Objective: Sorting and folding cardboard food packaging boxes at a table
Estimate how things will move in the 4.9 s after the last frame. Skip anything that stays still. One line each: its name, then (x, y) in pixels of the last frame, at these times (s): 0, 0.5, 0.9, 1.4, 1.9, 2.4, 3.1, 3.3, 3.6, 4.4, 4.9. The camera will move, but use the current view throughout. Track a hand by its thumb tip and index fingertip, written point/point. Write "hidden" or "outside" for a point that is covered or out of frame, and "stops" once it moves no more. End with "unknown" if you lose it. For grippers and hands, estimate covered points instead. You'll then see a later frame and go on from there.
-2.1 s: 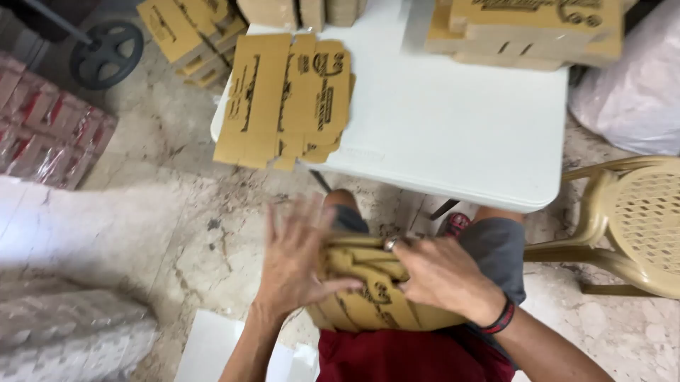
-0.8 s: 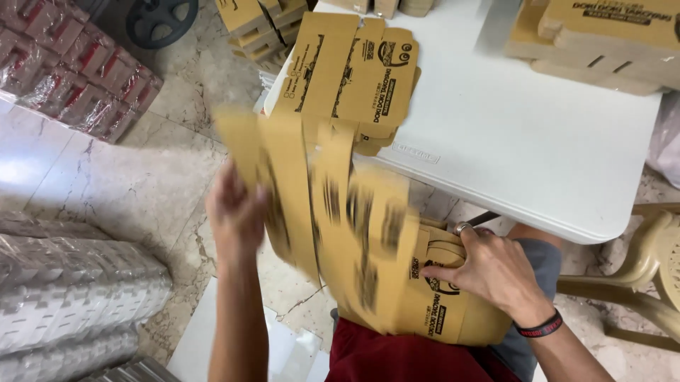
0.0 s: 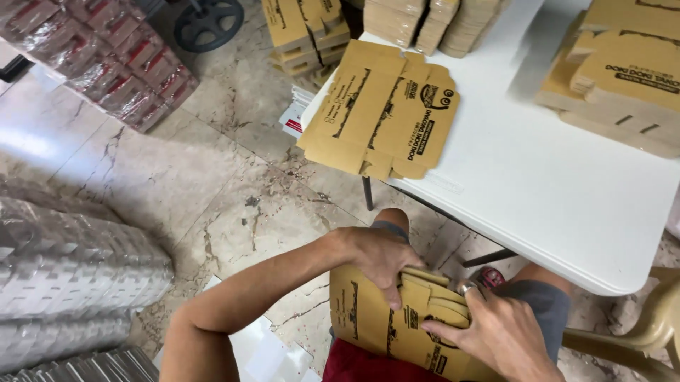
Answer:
stack of flat brown printed box blanks: (398, 324) (415, 315) (526, 317) (674, 202) (676, 202) (662, 201) (626, 224) (619, 233) (601, 213) (599, 205) (599, 205)
stack of flat brown printed box blanks: (382, 111) (382, 111) (382, 111) (382, 111) (382, 111) (382, 111) (382, 111) (382, 111) (382, 111) (386, 117) (402, 127)
left hand: (393, 313)/(418, 294) (393, 298)/(410, 269) (417, 283)/(439, 251) (532, 190)/(526, 171) (519, 198)/(521, 162) (524, 201)/(515, 139) (523, 215)/(523, 183) (518, 215)/(515, 203) (514, 176)/(496, 122) (365, 98)/(341, 91) (375, 107)/(346, 94)
right hand: (427, 330)/(475, 309) (463, 358)/(469, 314) (535, 352)/(555, 310) outside outside outside outside (675, 281)/(670, 291) outside/(679, 289) (436, 120)/(464, 109) (470, 138)/(480, 118)

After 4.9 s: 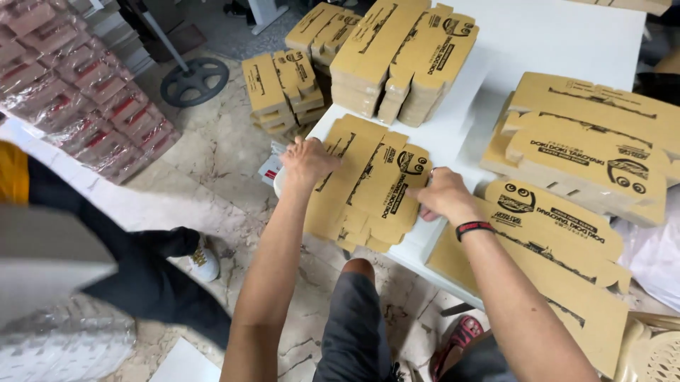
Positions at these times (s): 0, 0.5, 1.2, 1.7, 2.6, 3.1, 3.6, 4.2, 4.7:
stack of flat brown printed box blanks: (363, 186) (381, 188) (366, 191) (366, 191) (357, 216) (335, 210) (362, 134) (370, 161) (372, 153)
small batch of brown box blanks: hidden (394, 47) (374, 64) (387, 139) hidden hidden hidden hidden hidden
left hand: (340, 166)/(314, 154) (459, 88)/(429, 52) (424, 61)/(433, 69) (321, 154)/(303, 126) (318, 231)/(322, 229) (300, 215)/(304, 217) (349, 181)/(333, 176) (320, 175)/(311, 147) (333, 181)/(316, 148)
right hand: (423, 196)/(431, 178) (424, 170)/(442, 168) (520, 12)/(474, 16) (450, 161)/(450, 144) (402, 207)/(424, 221) (390, 155)/(416, 158) (405, 141)/(405, 127) (441, 143)/(444, 108) (430, 168)/(452, 116)

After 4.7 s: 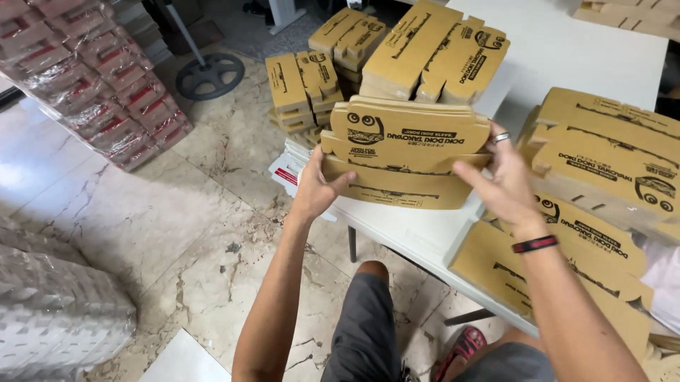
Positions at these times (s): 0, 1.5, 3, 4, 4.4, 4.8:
stack of flat brown printed box blanks: (404, 154) (391, 192) (386, 192) (399, 156) (407, 151) (409, 148)
left hand: (361, 179)/(346, 146) (385, 58)/(380, 53) (336, 217)/(322, 203) (346, 177)/(322, 131) (361, 177)/(329, 132) (356, 182)/(348, 158)
right hand: (460, 171)/(484, 123) (411, 186)/(426, 193) (444, 153)/(426, 183) (401, 155)/(415, 123) (464, 133)/(459, 85) (405, 141)/(405, 78)

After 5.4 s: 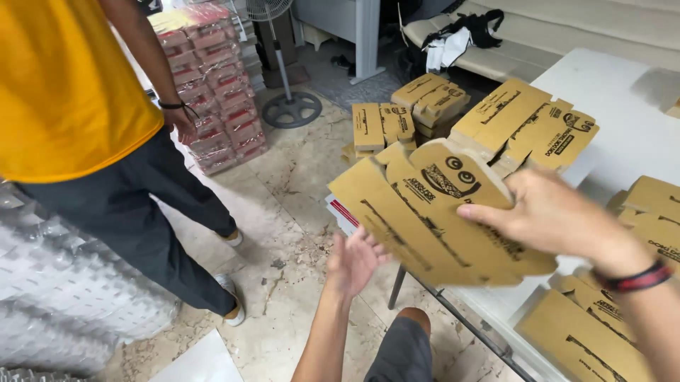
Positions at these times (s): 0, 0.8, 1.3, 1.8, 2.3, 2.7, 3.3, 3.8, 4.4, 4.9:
stack of flat brown printed box blanks: (441, 218) (394, 381) outside outside outside outside outside outside stops
left hand: (337, 235)/(365, 237) (365, 344)/(358, 353) (358, 370)/(362, 364) (406, 309)/(385, 339) (390, 303)/(377, 338) (362, 306)/(356, 341) (363, 313)/(359, 353) stops
right hand: (464, 214)/(521, 227) (417, 317)/(421, 300) (420, 338)/(440, 348) (408, 355)/(433, 360) (410, 362)/(434, 365) outside outside outside outside outside/(456, 381)

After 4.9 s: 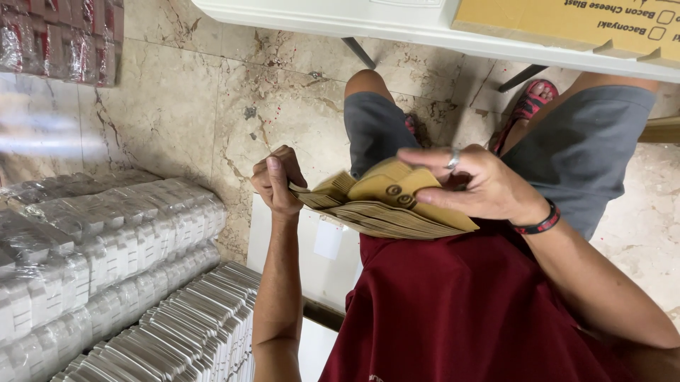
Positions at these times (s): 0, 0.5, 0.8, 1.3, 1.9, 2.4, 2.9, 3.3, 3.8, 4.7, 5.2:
stack of flat brown printed box blanks: (380, 207) (381, 202) (382, 201) (379, 205) (395, 193) (386, 192) (380, 194) (374, 197) (372, 198) (371, 202) (370, 204)
left hand: (272, 157)/(304, 191) (276, 155)/(306, 189) (275, 155)/(306, 189) (277, 153)/(305, 186) (292, 125)/(311, 163) (276, 139)/(302, 171) (280, 140)/(303, 172) (277, 146)/(303, 177) (278, 146)/(304, 177) (278, 153)/(291, 183) (280, 154)/(296, 184)
right hand: (424, 197)/(403, 165) (422, 222)/(397, 188) (419, 217)/(398, 186) (426, 197)/(403, 181) (433, 208)/(419, 162) (418, 196)/(403, 163) (416, 190)/(389, 172) (411, 219)/(395, 175) (406, 188)/(392, 148) (402, 220)/(382, 181) (399, 238)/(376, 187)

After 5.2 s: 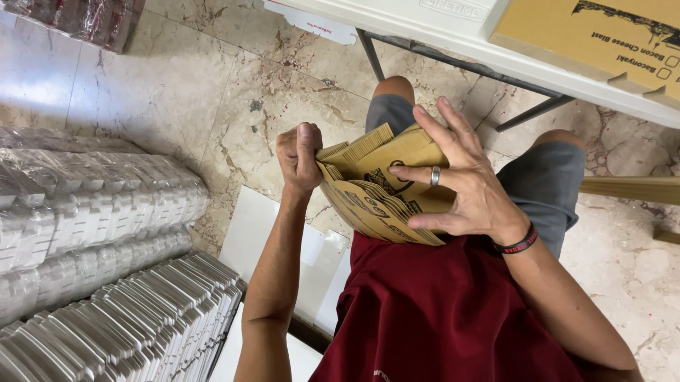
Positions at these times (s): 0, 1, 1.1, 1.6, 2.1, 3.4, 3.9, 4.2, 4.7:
stack of flat brown printed box blanks: (382, 189) (383, 188) (383, 188) (383, 187) (383, 187) (384, 179) (384, 133) (384, 91) outside
thin bunch of brown box blanks: hidden hidden hidden hidden hidden (344, 14) outside outside outside
left hand: (304, 127)/(310, 161) (306, 126)/(311, 160) (306, 126)/(311, 159) (308, 125)/(312, 159) (310, 122)/(316, 156) (323, 148)/(335, 134) unknown
right hand: (407, 223)/(393, 172) (407, 211)/(396, 173) (407, 210)/(396, 172) (407, 209)/(397, 170) (418, 175)/(399, 160) outside outside outside outside

